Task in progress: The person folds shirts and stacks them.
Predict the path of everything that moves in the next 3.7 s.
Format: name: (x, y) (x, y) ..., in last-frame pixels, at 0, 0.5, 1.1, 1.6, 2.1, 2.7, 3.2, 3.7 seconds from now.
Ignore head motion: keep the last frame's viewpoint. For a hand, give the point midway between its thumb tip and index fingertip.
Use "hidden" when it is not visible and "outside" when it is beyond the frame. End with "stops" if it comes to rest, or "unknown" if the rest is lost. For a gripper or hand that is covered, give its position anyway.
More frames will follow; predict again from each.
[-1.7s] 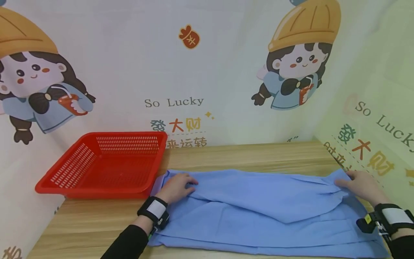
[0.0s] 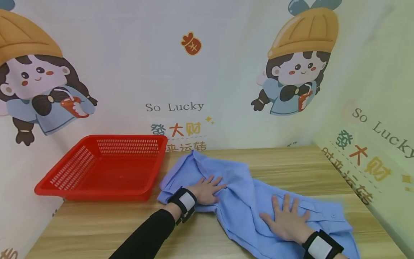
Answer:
light blue button-up shirt: (249, 205) (244, 203) (242, 201) (239, 200) (235, 198) (233, 198) (229, 199) (224, 201)
left hand: (218, 187) (216, 185) (215, 190) (218, 187) (219, 185) (214, 186) (214, 183) (206, 172)
right hand: (258, 199) (255, 206) (257, 228) (237, 228) (217, 226) (231, 236) (217, 234) (223, 231)

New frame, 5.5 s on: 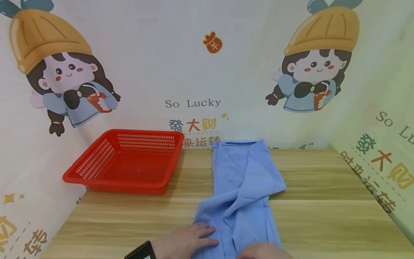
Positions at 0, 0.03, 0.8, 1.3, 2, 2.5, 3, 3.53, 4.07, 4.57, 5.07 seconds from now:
left hand: (208, 246) (208, 246) (214, 247) (216, 242) (220, 241) (219, 202) (218, 200) (213, 201) (209, 201) (221, 197) (226, 238)

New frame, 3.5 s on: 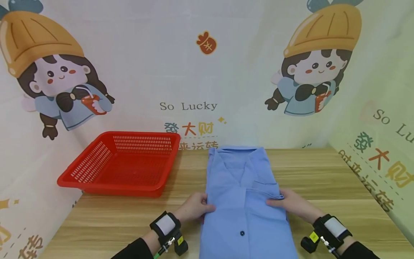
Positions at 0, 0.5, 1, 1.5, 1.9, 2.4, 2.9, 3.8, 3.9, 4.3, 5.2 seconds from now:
light blue button-up shirt: (245, 204) (244, 205) (244, 205) (244, 204) (244, 205) (244, 201) (244, 211) (244, 192) (243, 190) (240, 190) (240, 193)
left hand: (210, 203) (206, 202) (217, 198) (222, 240) (218, 245) (216, 235) (216, 244) (205, 167) (206, 163) (204, 163) (218, 173)
right hand: (256, 190) (259, 192) (258, 193) (255, 239) (255, 245) (255, 235) (279, 238) (252, 162) (250, 159) (246, 154) (242, 169)

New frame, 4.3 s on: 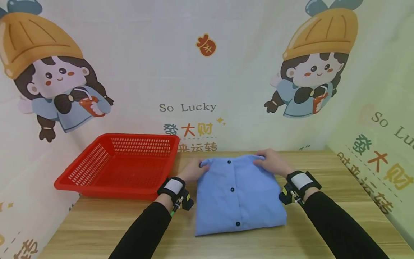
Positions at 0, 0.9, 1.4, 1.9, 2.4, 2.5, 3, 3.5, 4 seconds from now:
light blue button-up shirt: (239, 194) (238, 197) (236, 198) (234, 205) (234, 205) (234, 205) (256, 199) (274, 196) hidden
left hand: (202, 166) (217, 176) (222, 196) (219, 201) (212, 200) unknown
right hand: (245, 158) (240, 172) (233, 196) (232, 203) (235, 205) (236, 207) (247, 194) (251, 192) unknown

